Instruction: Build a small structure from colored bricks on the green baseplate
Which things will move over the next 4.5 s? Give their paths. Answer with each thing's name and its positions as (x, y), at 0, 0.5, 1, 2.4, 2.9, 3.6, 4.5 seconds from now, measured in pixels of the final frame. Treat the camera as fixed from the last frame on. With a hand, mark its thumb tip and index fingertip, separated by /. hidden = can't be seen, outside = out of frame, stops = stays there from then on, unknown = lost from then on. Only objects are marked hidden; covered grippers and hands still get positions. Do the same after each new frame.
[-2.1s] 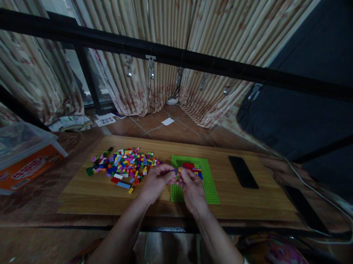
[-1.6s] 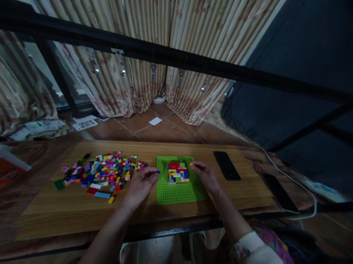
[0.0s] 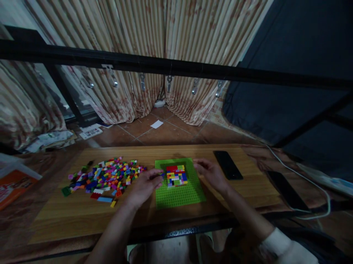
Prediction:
long purple brick: (164, 174) (181, 180) (182, 181) (179, 172) stops
left hand: (165, 178)/(165, 172) (183, 184)/(184, 183) (185, 183)/(185, 184) (175, 177)/(176, 176) (175, 177)/(176, 175) (174, 175)/(176, 171) (175, 172)/(176, 171)
right hand: (194, 166)/(192, 163) (183, 179)/(180, 180) (183, 182)/(185, 184) (184, 171)/(184, 169) (186, 169)/(185, 169) stops

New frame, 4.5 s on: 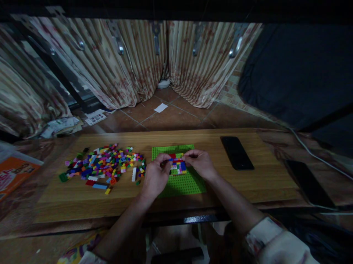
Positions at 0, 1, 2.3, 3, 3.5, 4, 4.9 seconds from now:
left hand: (171, 162)/(172, 161) (171, 164)/(174, 163) (173, 160)/(176, 158) (178, 159)/(180, 159) (179, 160)/(180, 163) (164, 160)/(166, 150) (135, 171)/(134, 174)
right hand: (181, 157)/(183, 158) (183, 154)/(184, 158) (186, 150)/(185, 157) (185, 153)/(184, 160) (180, 157)/(181, 160) (185, 153)/(184, 158) (188, 154)/(187, 152)

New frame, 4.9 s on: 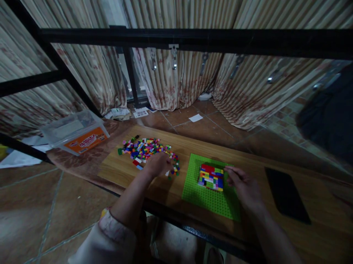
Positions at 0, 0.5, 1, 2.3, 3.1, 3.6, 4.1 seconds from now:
long white brick: (168, 172) (187, 171) (207, 170) stops
left hand: (172, 166)/(170, 168) (166, 164)/(165, 165) (203, 169)/(207, 172) (202, 168)/(202, 167) (204, 166)/(203, 164) (174, 165)/(177, 168) (176, 167)/(177, 169)
right hand: (227, 170)/(224, 168) (227, 168)/(225, 167) (222, 172)/(218, 167) (215, 171)/(217, 166) (216, 170)/(216, 165) (231, 167)/(228, 166) (227, 168)/(224, 166)

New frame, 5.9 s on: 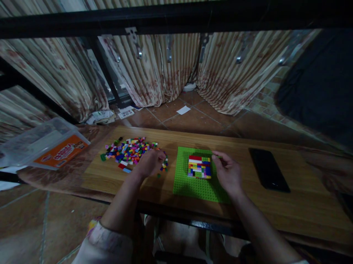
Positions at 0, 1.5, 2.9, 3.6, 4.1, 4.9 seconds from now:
left hand: (162, 161)/(166, 163) (194, 162)/(196, 159) (190, 163)/(192, 156) (190, 164)/(192, 156) (189, 165)/(192, 158) (138, 141)/(139, 135)
right hand: (214, 156)/(211, 153) (206, 162)/(201, 159) (205, 162)/(202, 165) (203, 161)/(202, 165) (202, 161)/(204, 157) (181, 199)/(180, 194)

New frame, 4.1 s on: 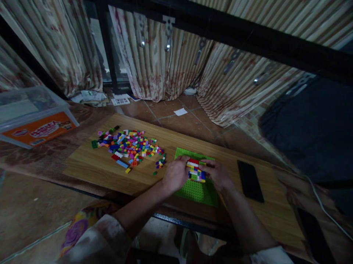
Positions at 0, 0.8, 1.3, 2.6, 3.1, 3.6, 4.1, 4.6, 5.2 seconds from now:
long light blue brick: (122, 164) (122, 164) (122, 164) (176, 183) (213, 174) (204, 171) (206, 174) stops
left hand: (187, 167)/(190, 161) (143, 135)/(144, 129) (71, 117)/(78, 117) (142, 136)/(145, 134) (188, 169)/(190, 166) (197, 182)/(205, 172) (197, 183)/(205, 173) (199, 188)/(204, 174) (199, 187)/(205, 173)
right hand: (199, 166)/(200, 162) (178, 200)/(176, 195) (146, 149)/(143, 147) (176, 188)/(175, 184) (213, 180)/(213, 173) (206, 177)/(206, 170) (210, 174)/(205, 178) (208, 172)/(205, 174) (207, 171)/(206, 173)

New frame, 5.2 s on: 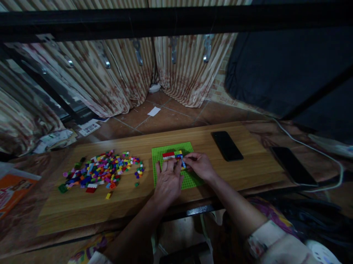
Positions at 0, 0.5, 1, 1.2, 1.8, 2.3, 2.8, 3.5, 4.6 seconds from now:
short white brick: (92, 186) (92, 186) (92, 186) (92, 186) (92, 186) (92, 186) (92, 186) (92, 186) (101, 187)
left hand: (181, 177)/(182, 162) (181, 176)/(185, 161) (181, 174)/(183, 162) (181, 174)/(182, 162) (179, 173)/(182, 163) (148, 158)/(149, 149) (72, 154)/(72, 149) outside outside
right hand: (181, 159)/(183, 161) (182, 159)/(184, 160) (181, 158)/(182, 160) (181, 159)/(182, 160) (180, 159)/(183, 161) (180, 169)/(181, 157) (187, 164)/(189, 159) (98, 190)/(93, 188) (107, 186)/(109, 182)

